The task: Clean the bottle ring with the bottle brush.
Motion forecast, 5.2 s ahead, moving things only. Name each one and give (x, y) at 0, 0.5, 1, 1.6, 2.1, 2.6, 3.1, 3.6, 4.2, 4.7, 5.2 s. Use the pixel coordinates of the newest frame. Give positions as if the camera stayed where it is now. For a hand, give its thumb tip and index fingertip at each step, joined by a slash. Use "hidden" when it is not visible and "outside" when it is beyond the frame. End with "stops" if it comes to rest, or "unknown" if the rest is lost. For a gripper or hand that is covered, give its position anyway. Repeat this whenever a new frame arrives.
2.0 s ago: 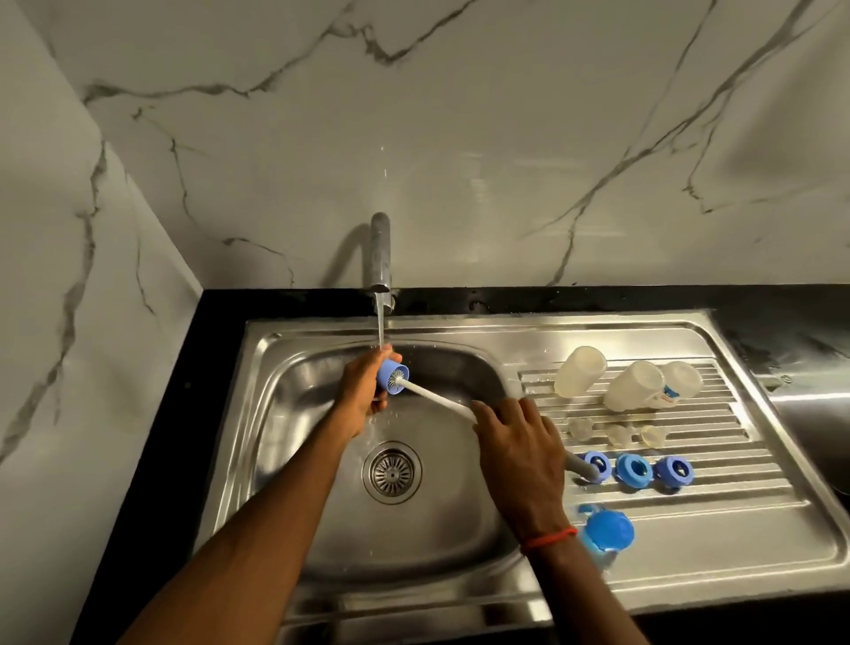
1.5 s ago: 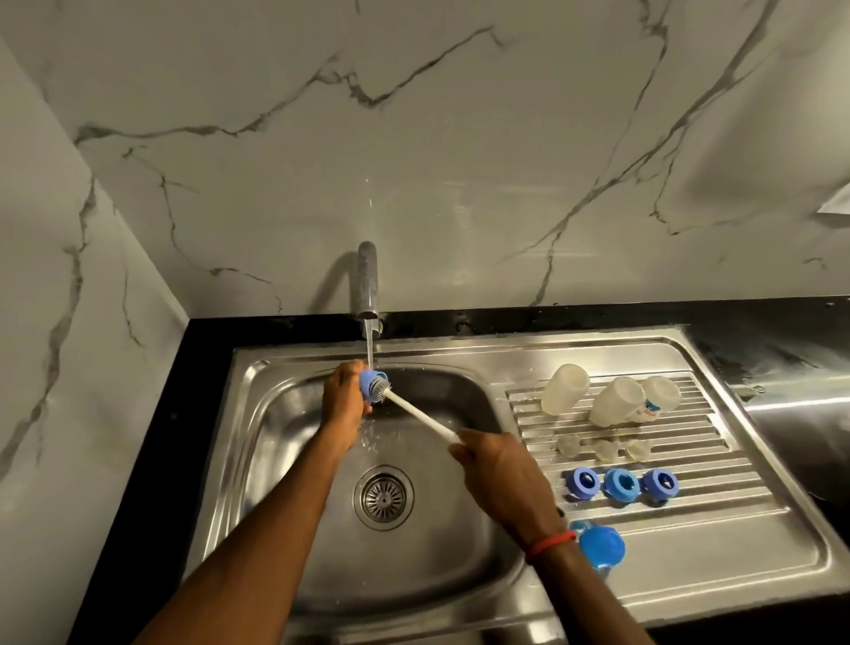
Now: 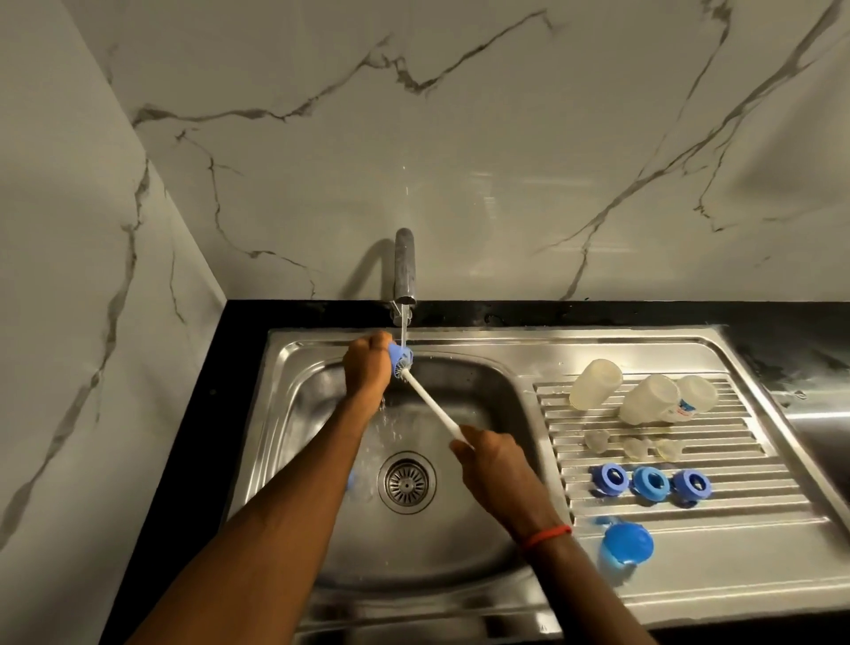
white bottle brush with grey bristles: (449, 422) (464, 411) (472, 423) (445, 444) (462, 459) (445, 430) (450, 446) (459, 449) (437, 450) (441, 466) (440, 481)
periwinkle blue bottle cap: (398, 358) (388, 356) (385, 363) (382, 389) (383, 393) (395, 390) (380, 384) (369, 370) (359, 395) (356, 400) (353, 408)
left hand: (383, 333)/(394, 352) (377, 342)/(395, 359) (369, 347)/(390, 363) (365, 383)/(375, 381) (373, 381)/(378, 377) (396, 395)/(404, 389) (370, 381)/(375, 379) (354, 377)/(368, 376) (353, 385)/(363, 390) (345, 390)/(360, 391) (345, 394)/(357, 390)
right hand: (455, 440)/(455, 436) (476, 426)/(474, 443) (484, 441)/(480, 454) (454, 466)/(451, 481) (474, 479)/(464, 479) (458, 452)/(458, 445) (464, 465)/(461, 452) (470, 474)/(472, 461) (450, 473)/(450, 451) (455, 485)/(451, 481) (451, 496)/(449, 500)

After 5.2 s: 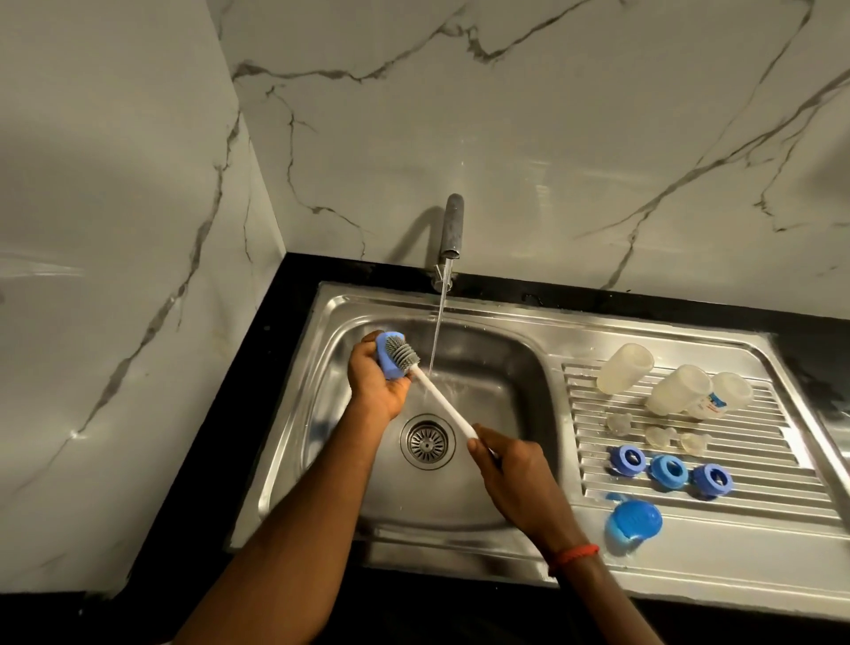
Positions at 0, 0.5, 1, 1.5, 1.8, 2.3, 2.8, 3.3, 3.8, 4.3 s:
white bottle brush with grey bristles: (462, 423) (457, 404) (453, 397) (459, 422) (457, 411) (500, 403) (458, 418) (497, 376) (478, 390) (481, 389)
periwinkle blue bottle cap: (389, 354) (400, 360) (389, 345) (378, 344) (380, 348) (385, 359) (392, 358) (409, 362) (394, 355) (401, 359)
left hand: (384, 340)/(395, 337) (384, 326)/(403, 334) (376, 323)/(400, 321) (362, 324)/(393, 321) (362, 317)/(386, 324) (377, 323)/(384, 343) (381, 316)/(389, 331) (393, 322)/(402, 344) (379, 316)/(388, 337) (391, 321)/(398, 340)
right hand: (471, 437)/(468, 442) (463, 421)/(462, 421) (458, 420)/(460, 414) (469, 444)/(467, 429) (464, 429)/(461, 422) (516, 425)/(518, 398) (471, 427)/(475, 450) (523, 383)/(525, 370) (494, 395)/(503, 401) (494, 402)/(507, 393)

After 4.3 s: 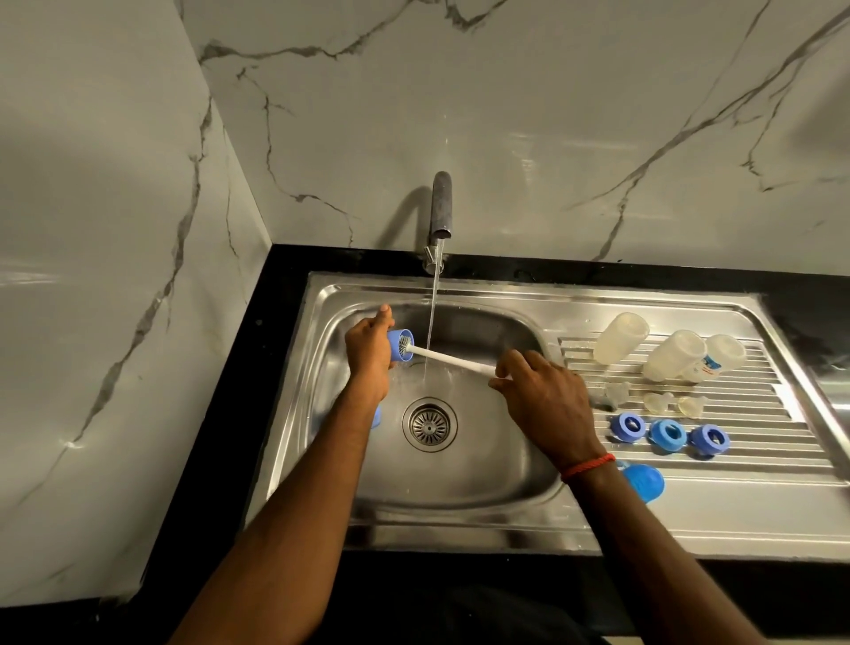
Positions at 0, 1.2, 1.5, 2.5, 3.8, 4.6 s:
white bottle brush with grey bristles: (481, 368) (480, 368) (490, 370) (508, 363) (519, 423) (569, 403)
periwinkle blue bottle cap: (398, 344) (392, 338) (403, 344) (430, 351) (432, 376) (428, 379)
left hand: (385, 307)/(393, 326) (377, 303)/(386, 322) (387, 309)/(395, 329) (422, 304)/(428, 335) (427, 322)/(435, 360) (420, 345)/(427, 364)
right hand: (494, 380)/(507, 370) (493, 380)/(491, 364) (500, 383)/(497, 368) (527, 377)/(517, 361) (522, 421)/(517, 437) (570, 411)/(575, 406)

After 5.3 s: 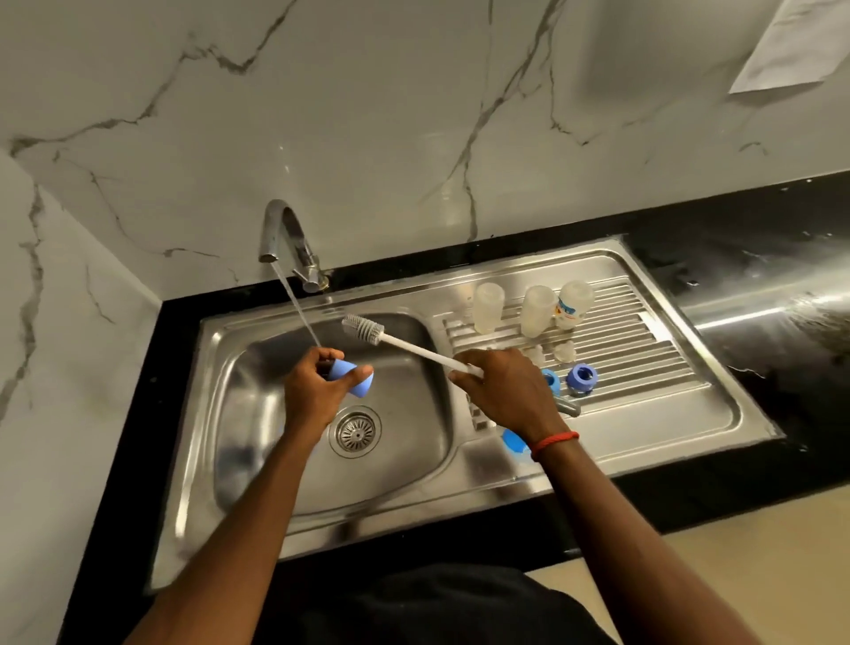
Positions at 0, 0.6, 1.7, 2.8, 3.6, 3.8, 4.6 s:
white bottle brush with grey bristles: (452, 363) (588, 339) (605, 365) (378, 348) (378, 352) (379, 348) (400, 346)
periwinkle blue bottle cap: (351, 378) (539, 385) (572, 426) stops
periwinkle blue bottle cap: (294, 436) (294, 436) (294, 436) hidden (297, 420) (297, 379) (306, 327)
left hand: (369, 370)/(343, 360) (554, 404)/(538, 359) (567, 401)/(557, 359) (318, 400)/(311, 399) (292, 419)/(293, 412) (288, 377)/(292, 376) (295, 321)/(313, 336)
right hand: (451, 372)/(454, 370) (590, 361)/(589, 354) (604, 379)/(605, 367) (380, 350)/(382, 344) (378, 359)/(379, 349) (385, 362)/(379, 341) (407, 362)/(403, 340)

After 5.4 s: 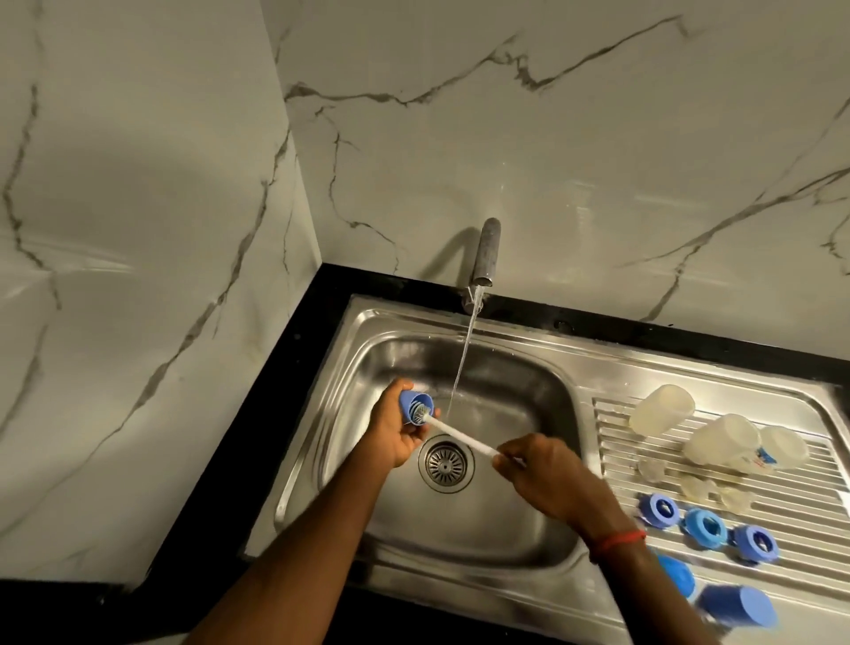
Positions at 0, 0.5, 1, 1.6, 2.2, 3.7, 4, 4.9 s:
white bottle brush with grey bristles: (486, 450) (483, 441) (476, 420) (489, 418) (481, 438) (523, 421) (496, 432) (473, 451)
periwinkle blue bottle cap: (416, 407) (409, 410) (402, 390) (407, 404) (399, 399) (397, 378) (416, 399) (376, 388)
left hand: (416, 385)/(425, 399) (413, 424)/(419, 417) (387, 373)/(394, 382) (395, 384)/(402, 397) (388, 385)/(397, 396) (390, 362)/(398, 370) (404, 377)/(418, 378) (370, 383)/(393, 374)
right hand: (494, 456)/(499, 471) (482, 446)/(497, 450) (482, 433)/(486, 427) (498, 428)/(490, 411) (495, 431)/(508, 454) (530, 438)/(528, 439) (503, 448)/(504, 449) (484, 467)/(484, 460)

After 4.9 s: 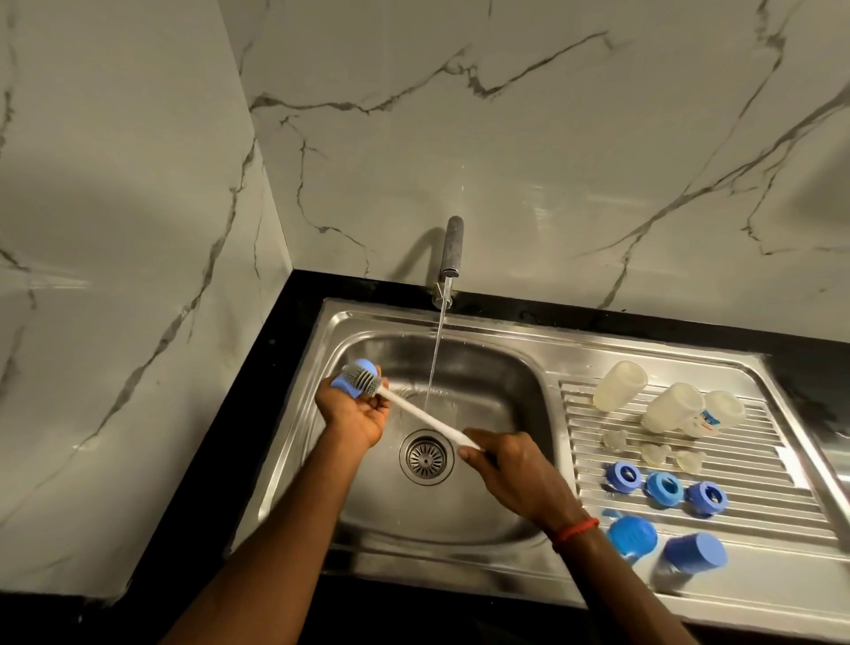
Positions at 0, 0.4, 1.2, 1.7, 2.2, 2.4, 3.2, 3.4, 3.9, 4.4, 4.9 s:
white bottle brush with grey bristles: (450, 432) (473, 422) (459, 422) (444, 427) (458, 411) (447, 412) (448, 443) (457, 438) (499, 390) (500, 410) (493, 394)
periwinkle blue bottle cap: (355, 378) (370, 367) (361, 376) (370, 360) (369, 371) (369, 369) (353, 391) (367, 391) (398, 386) (385, 378) (411, 376)
left hand: (348, 378)/(370, 369) (358, 358)/(371, 357) (343, 366)/(359, 371) (351, 359)/(360, 361) (360, 367)/(371, 373) (362, 367)/(376, 369) (349, 372)/(371, 364) (364, 371)/(385, 364) (396, 364)/(394, 370) (366, 343)/(401, 361) (426, 348)/(427, 363)
right hand: (461, 444)/(461, 440) (483, 437)/(483, 443) (468, 438)/(472, 444) (459, 446)/(461, 437) (467, 431)/(470, 424) (455, 433)/(458, 423) (456, 457)/(463, 477) (470, 450)/(475, 469) (507, 409)/(508, 421) (514, 420)/(510, 424) (507, 402)/(522, 403)

